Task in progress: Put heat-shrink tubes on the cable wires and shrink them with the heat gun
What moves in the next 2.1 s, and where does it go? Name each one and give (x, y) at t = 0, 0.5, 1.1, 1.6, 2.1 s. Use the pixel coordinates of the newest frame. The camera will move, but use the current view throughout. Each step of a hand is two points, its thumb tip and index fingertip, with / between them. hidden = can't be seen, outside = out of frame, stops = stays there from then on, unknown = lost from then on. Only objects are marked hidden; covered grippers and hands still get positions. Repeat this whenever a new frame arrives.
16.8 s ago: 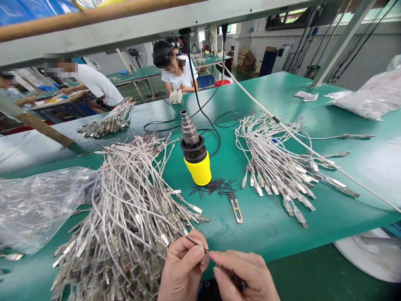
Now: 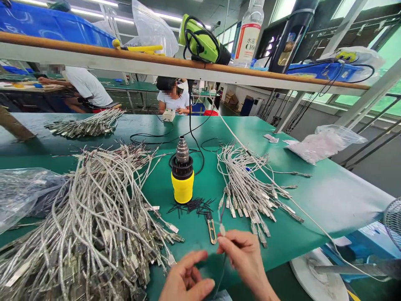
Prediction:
silver braided USB cable: (224, 261) (194, 263) (195, 261) (209, 253) (213, 261)
right hand: (218, 238)/(218, 254) (195, 282)/(195, 255) (197, 267)/(191, 253) (204, 249)/(202, 262) (207, 261)/(206, 275)

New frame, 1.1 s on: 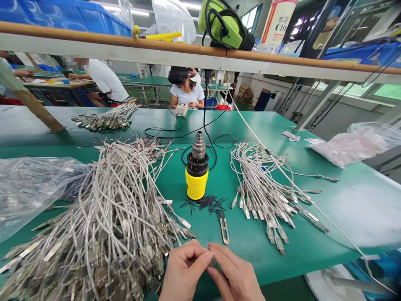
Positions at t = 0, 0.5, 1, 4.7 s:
silver braided USB cable: (210, 261) (224, 253) (227, 263) (210, 277)
left hand: (211, 250)/(210, 269) (200, 221)/(200, 217) (197, 205)/(192, 206) (195, 250)/(194, 256)
right hand: (212, 267)/(205, 252) (218, 249)/(216, 261) (222, 262)/(220, 275) (209, 280)/(206, 278)

